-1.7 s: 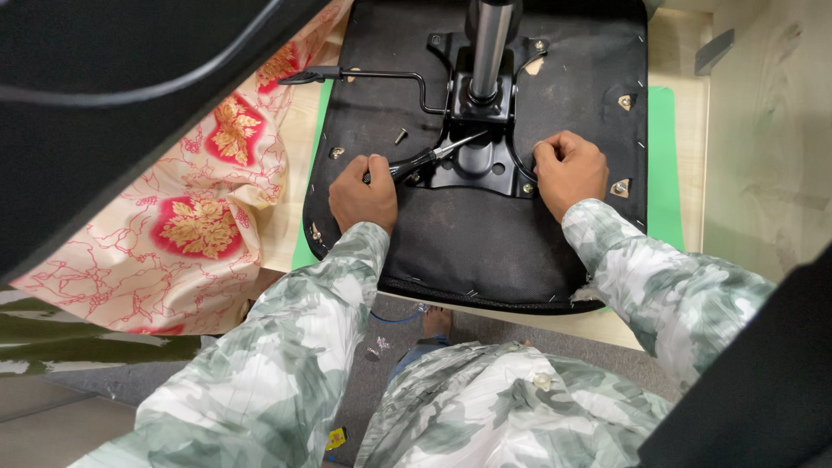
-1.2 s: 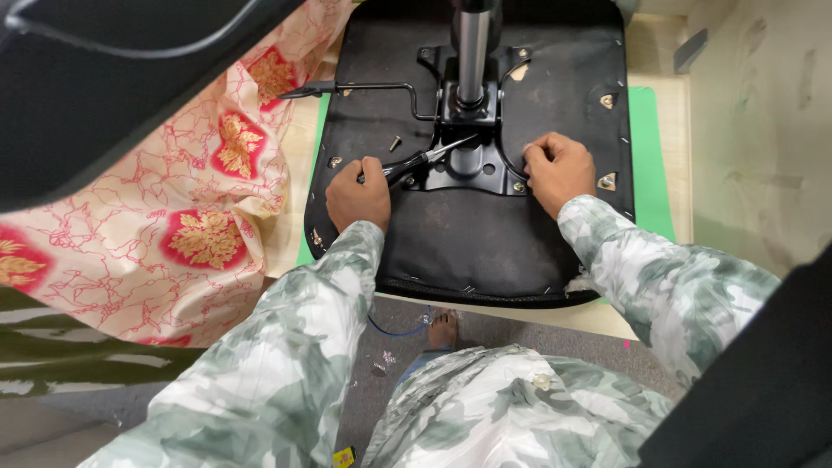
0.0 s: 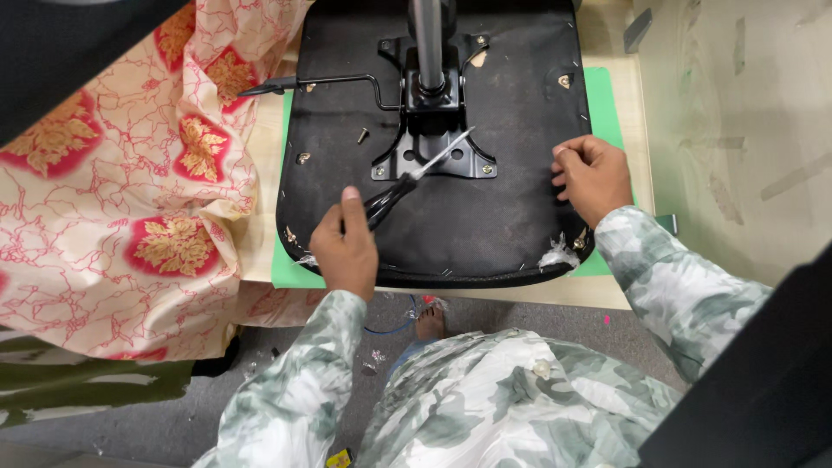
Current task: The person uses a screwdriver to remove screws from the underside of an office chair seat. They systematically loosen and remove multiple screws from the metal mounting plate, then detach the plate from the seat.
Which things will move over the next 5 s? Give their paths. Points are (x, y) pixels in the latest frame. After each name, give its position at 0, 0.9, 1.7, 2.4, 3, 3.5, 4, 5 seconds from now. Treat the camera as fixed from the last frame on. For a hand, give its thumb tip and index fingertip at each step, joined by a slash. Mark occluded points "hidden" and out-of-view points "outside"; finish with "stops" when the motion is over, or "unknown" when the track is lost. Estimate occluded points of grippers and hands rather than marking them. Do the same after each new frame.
black-handled screwdriver: (408, 182) (498, 106) stops
black chair adjustment lever: (325, 79) (325, 79) (325, 79) (330, 95) stops
left hand: (350, 189)/(365, 222) (420, 159)/(395, 126) (409, 137)/(404, 130) (324, 113)/(306, 107) (302, 104)/(290, 87) (301, 111)/(284, 87) (295, 119)/(279, 94) (295, 114)/(280, 73)
right hand: (561, 147)/(557, 151) (473, 146)/(491, 104) (468, 149)/(476, 141) (470, 163)/(478, 135) stops

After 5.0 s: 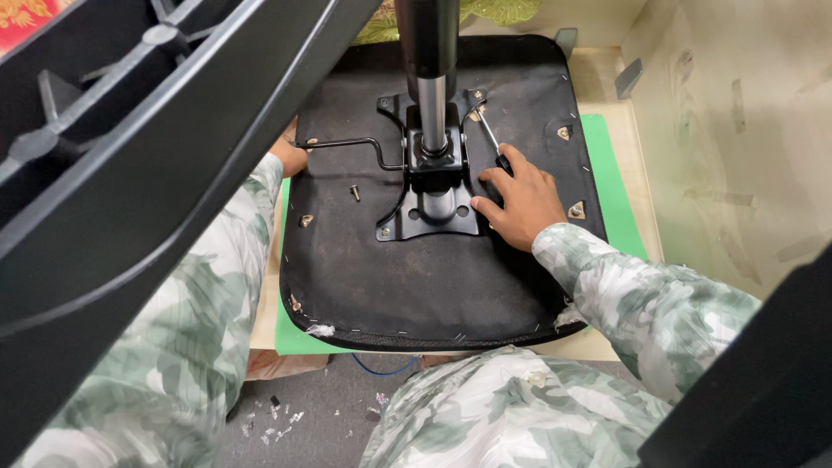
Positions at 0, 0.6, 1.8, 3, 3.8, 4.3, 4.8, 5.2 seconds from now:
left hand: (296, 155)/(279, 114) (295, 164)/(280, 138) (293, 155)/(276, 139) (292, 152)/(275, 135) (304, 151)/(274, 130) (294, 159)/(282, 137) (297, 158)/(278, 131) (298, 148)/(280, 129)

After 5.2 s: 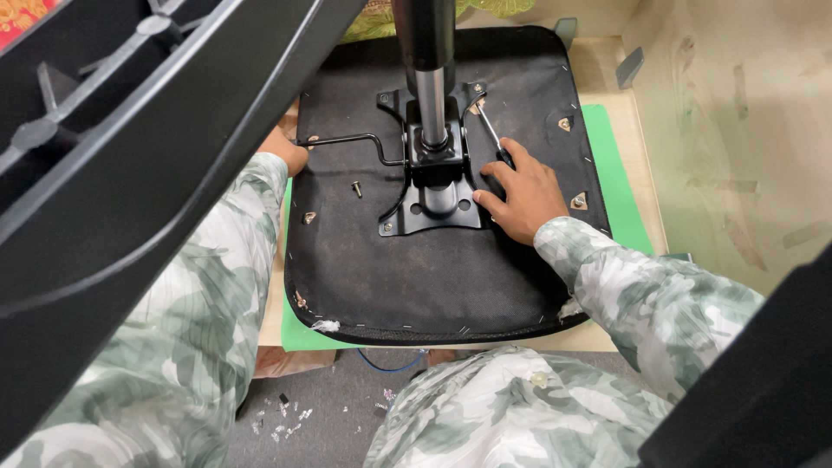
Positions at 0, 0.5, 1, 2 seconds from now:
left hand: (298, 148)/(280, 130) (298, 154)/(275, 139) (393, 159)/(346, 110) (410, 154)/(428, 188)
right hand: (479, 197)/(487, 171) (479, 196)/(488, 170) (467, 167)/(481, 112) (494, 124)/(502, 186)

